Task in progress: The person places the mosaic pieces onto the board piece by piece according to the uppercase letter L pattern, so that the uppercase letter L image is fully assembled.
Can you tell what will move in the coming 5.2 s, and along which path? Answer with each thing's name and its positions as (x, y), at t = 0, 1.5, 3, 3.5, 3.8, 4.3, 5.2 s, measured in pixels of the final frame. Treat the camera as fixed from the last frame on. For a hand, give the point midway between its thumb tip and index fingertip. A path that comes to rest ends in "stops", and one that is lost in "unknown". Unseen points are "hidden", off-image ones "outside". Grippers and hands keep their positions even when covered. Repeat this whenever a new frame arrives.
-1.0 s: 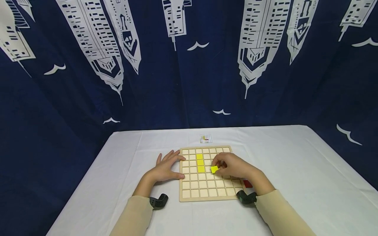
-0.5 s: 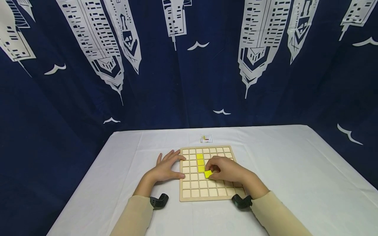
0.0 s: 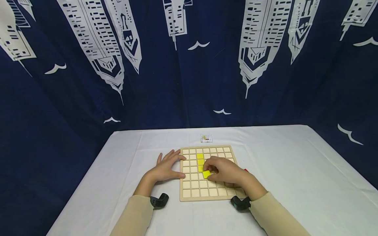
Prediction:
red square tile: hidden hidden (245, 173) (245, 173) (245, 173) (244, 171) (242, 164)
right hand: (210, 176) (210, 178) (242, 167) (248, 171) (248, 173) (249, 172) (245, 164)

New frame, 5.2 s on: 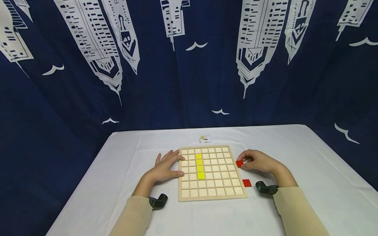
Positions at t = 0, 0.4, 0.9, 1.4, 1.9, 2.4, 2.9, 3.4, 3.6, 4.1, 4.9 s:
red square tile: (240, 163) (238, 158) (233, 158) (227, 160) (223, 162) (218, 167) (214, 171) (212, 174) (211, 174) stops
right hand: (243, 164) (242, 160) (237, 159) (232, 161) (226, 164) (223, 168) (217, 173) (217, 175) (216, 175) (213, 177) (213, 176)

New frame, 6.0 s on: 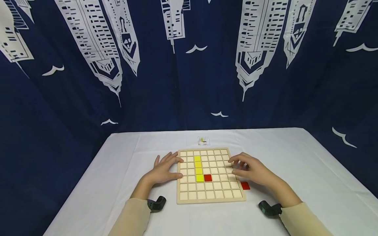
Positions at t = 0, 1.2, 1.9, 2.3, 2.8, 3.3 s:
red square tile: (245, 186) (244, 183) (243, 181) (242, 179) (231, 177) hidden
right hand: (235, 168) (246, 184) (246, 183) (244, 181) (232, 179) unknown

